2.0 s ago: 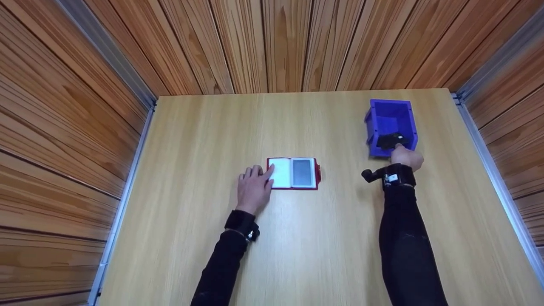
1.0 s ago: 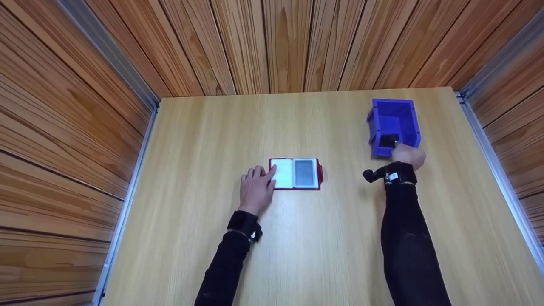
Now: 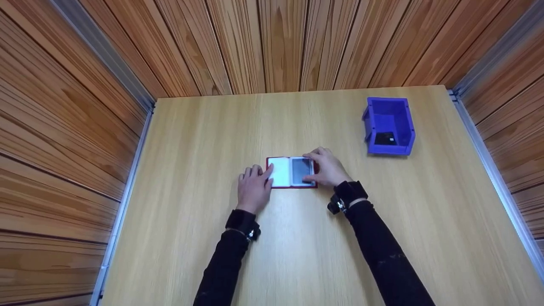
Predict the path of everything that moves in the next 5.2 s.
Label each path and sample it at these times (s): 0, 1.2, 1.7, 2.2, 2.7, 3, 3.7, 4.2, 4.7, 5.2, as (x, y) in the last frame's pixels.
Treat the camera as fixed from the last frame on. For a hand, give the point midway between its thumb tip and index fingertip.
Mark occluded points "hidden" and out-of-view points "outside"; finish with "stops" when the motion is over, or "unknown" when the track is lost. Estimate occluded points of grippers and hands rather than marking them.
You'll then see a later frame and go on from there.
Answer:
black VIP card: (301, 172) (300, 172) (299, 171) (297, 168) (286, 169) (283, 171) stops
right hand: (308, 168) (307, 172) (310, 163) (306, 155) (292, 163) (287, 170) (285, 174) (294, 165) (303, 165) (295, 170)

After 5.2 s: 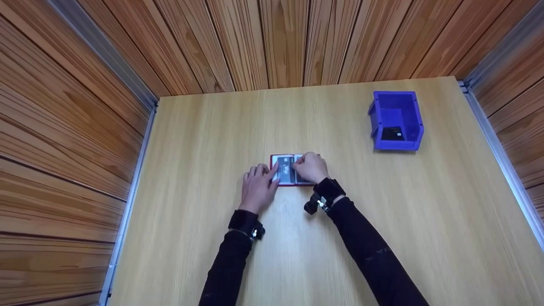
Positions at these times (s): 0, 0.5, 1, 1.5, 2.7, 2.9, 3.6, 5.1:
black VIP card: (286, 169) (286, 169) (301, 164) (320, 139) (398, 131) (395, 133) stops
right hand: (299, 167) (300, 166) (312, 160) (334, 137) (411, 135) (407, 138) (402, 137) (312, 166)

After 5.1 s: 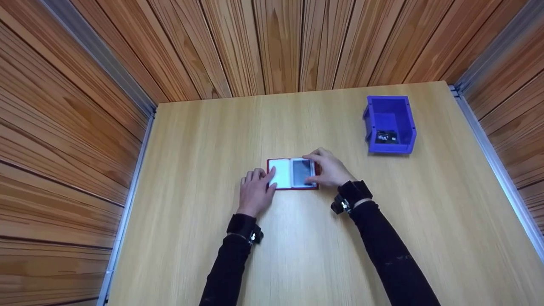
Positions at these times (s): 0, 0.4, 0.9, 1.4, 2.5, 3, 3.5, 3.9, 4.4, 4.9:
black VIP card: (301, 173) (301, 173) (301, 173) (302, 173) (300, 171) (290, 172) (283, 173) stops
right hand: (308, 169) (306, 172) (306, 172) (308, 173) (310, 163) (294, 165) (289, 176) (289, 176) (302, 169) (303, 171)

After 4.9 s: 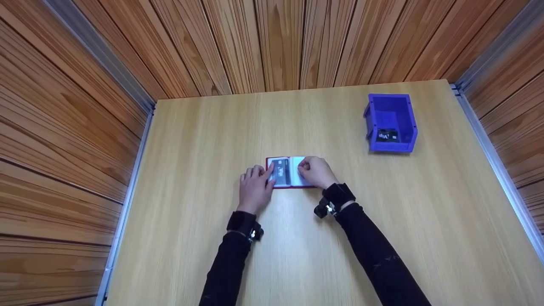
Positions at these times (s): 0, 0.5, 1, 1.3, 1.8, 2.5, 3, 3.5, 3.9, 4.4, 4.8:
black VIP card: (280, 172) (281, 172) (281, 172) (283, 171) (297, 170) (305, 159) (363, 117) (398, 124) (392, 129) (388, 133) (388, 132)
right hand: (303, 170) (292, 172) (293, 173) (296, 172) (311, 171) (320, 158) (375, 122) (409, 128) (400, 135) (391, 140) (391, 140)

